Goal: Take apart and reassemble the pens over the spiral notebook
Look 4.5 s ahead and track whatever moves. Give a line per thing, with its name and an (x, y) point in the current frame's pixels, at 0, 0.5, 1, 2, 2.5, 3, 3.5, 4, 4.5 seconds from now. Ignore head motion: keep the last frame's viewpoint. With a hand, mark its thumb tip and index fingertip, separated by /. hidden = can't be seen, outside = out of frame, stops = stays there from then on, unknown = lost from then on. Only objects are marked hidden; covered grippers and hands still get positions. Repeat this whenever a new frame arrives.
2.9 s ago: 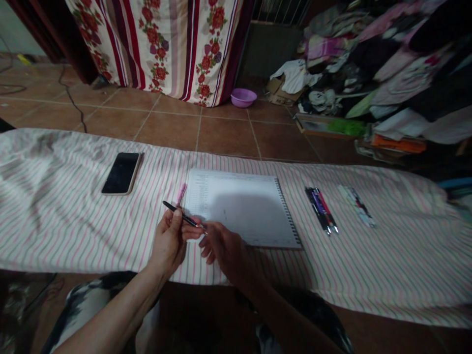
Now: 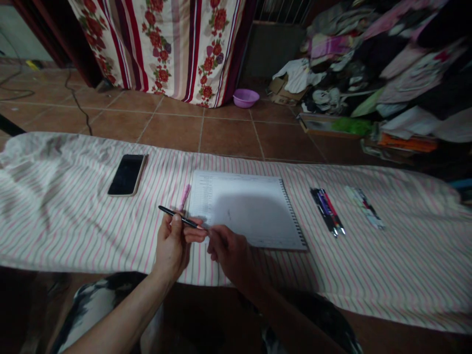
black and orange pen: (192, 224) (190, 224) (191, 225) (197, 225) (194, 225) (194, 223) (195, 223) (195, 223) (202, 228)
left hand: (183, 211)/(184, 218) (179, 215)/(181, 218) (179, 218)/(183, 220) (185, 221)/(189, 224) (184, 220)/(188, 224) (183, 220)/(188, 224) (184, 220)/(188, 222) (183, 220)/(186, 224) (193, 220)/(193, 226)
right hand: (210, 229)/(208, 239) (202, 240)/(202, 229) (206, 233)/(203, 231) (204, 234)/(208, 225) (210, 227)/(208, 237) (208, 227)/(207, 230) (207, 229)/(208, 226) (206, 232)/(209, 222) (204, 234)/(209, 223)

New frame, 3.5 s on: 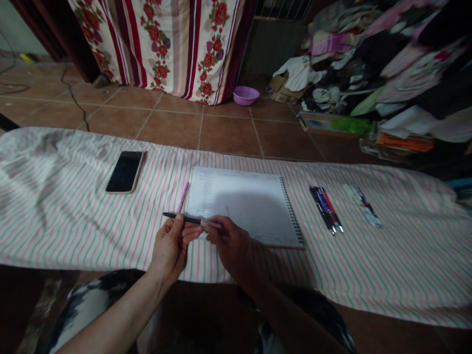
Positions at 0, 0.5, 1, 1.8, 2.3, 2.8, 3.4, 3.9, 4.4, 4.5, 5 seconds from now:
black and orange pen: (194, 220) (194, 220) (201, 225) (248, 209) (243, 198) (236, 194) (239, 194) (225, 199) (209, 210) (205, 211) (160, 205)
left hand: (183, 217)/(187, 220) (182, 218)/(185, 222) (192, 218)/(192, 224) (210, 226)/(210, 240) (213, 223)/(213, 236) (214, 221)/(213, 234) (213, 220)/(213, 232) (207, 222)/(208, 216) (203, 229)/(202, 217) (198, 230)/(198, 220) (160, 213)/(158, 212)
right hand: (207, 226)/(207, 224) (205, 230)/(208, 220) (204, 232)/(209, 221) (239, 207)/(235, 211) (232, 196)/(228, 202) (226, 195)/(224, 198) (228, 195)/(225, 199) (219, 198)/(214, 203) (203, 210)/(199, 220) (200, 213)/(195, 222) (208, 212)/(202, 215)

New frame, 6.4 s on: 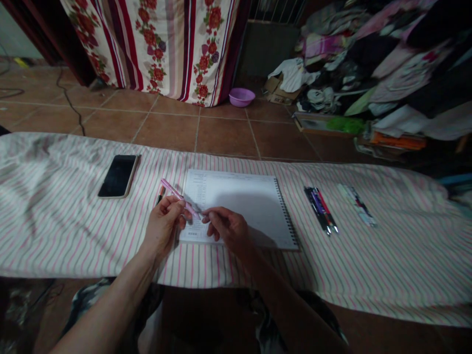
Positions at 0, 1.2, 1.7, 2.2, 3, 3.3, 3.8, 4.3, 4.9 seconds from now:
pink pen: (182, 200) (191, 212) (204, 217) (201, 218) (201, 218) (203, 220) (204, 221) stops
left hand: (186, 202)/(183, 202) (199, 214)/(194, 210) (198, 228)/(201, 219) (201, 229)/(203, 220) (203, 225)/(204, 216) (204, 226)/(205, 220) (205, 227)/(207, 223) (207, 229)/(205, 219) (208, 228)/(212, 227)
right hand: (209, 214)/(203, 215) (212, 210)/(212, 206) (217, 208)/(214, 201) (213, 210)/(209, 203) (214, 206)/(212, 205) (214, 207)/(212, 207) (215, 206)/(211, 208) (209, 211)/(210, 214) (211, 210)/(209, 216)

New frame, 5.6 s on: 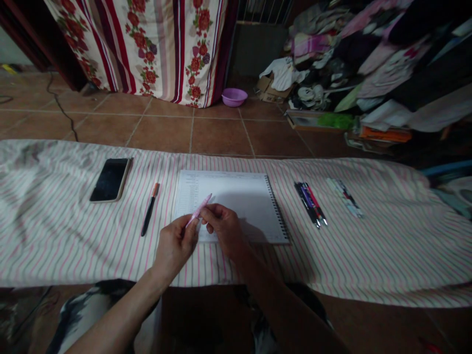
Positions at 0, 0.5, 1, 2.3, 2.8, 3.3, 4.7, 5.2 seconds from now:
pink pen: (195, 215) (203, 216) (203, 219) (206, 221) (205, 220) (206, 225) stops
left hand: (199, 222)/(201, 225) (207, 222)/(208, 230) (207, 223)/(209, 228) (209, 224)/(210, 231) (207, 226)/(208, 230) (208, 224)/(209, 239) stops
right hand: (200, 209)/(200, 214) (208, 209)/(205, 215) (205, 211)/(205, 214) (209, 214)/(208, 217) (207, 213)/(209, 217) (213, 212)/(205, 212) (207, 214)/(210, 217) (208, 212)/(214, 215)

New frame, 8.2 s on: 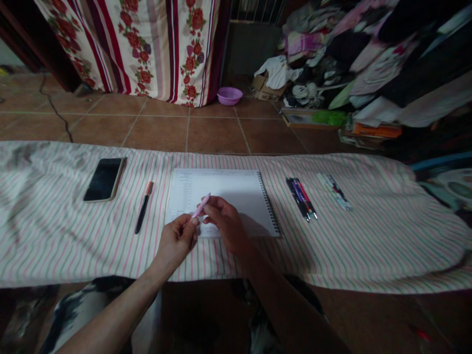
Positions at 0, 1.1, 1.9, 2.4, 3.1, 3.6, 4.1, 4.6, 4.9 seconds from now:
right hand: (203, 208)/(202, 203) (204, 207)/(207, 200) (202, 207)/(208, 202) (202, 208)/(207, 196) (202, 210)/(210, 191) (201, 209)/(208, 193) (201, 209)/(205, 207) (201, 210)/(206, 211) (204, 210)/(203, 201)

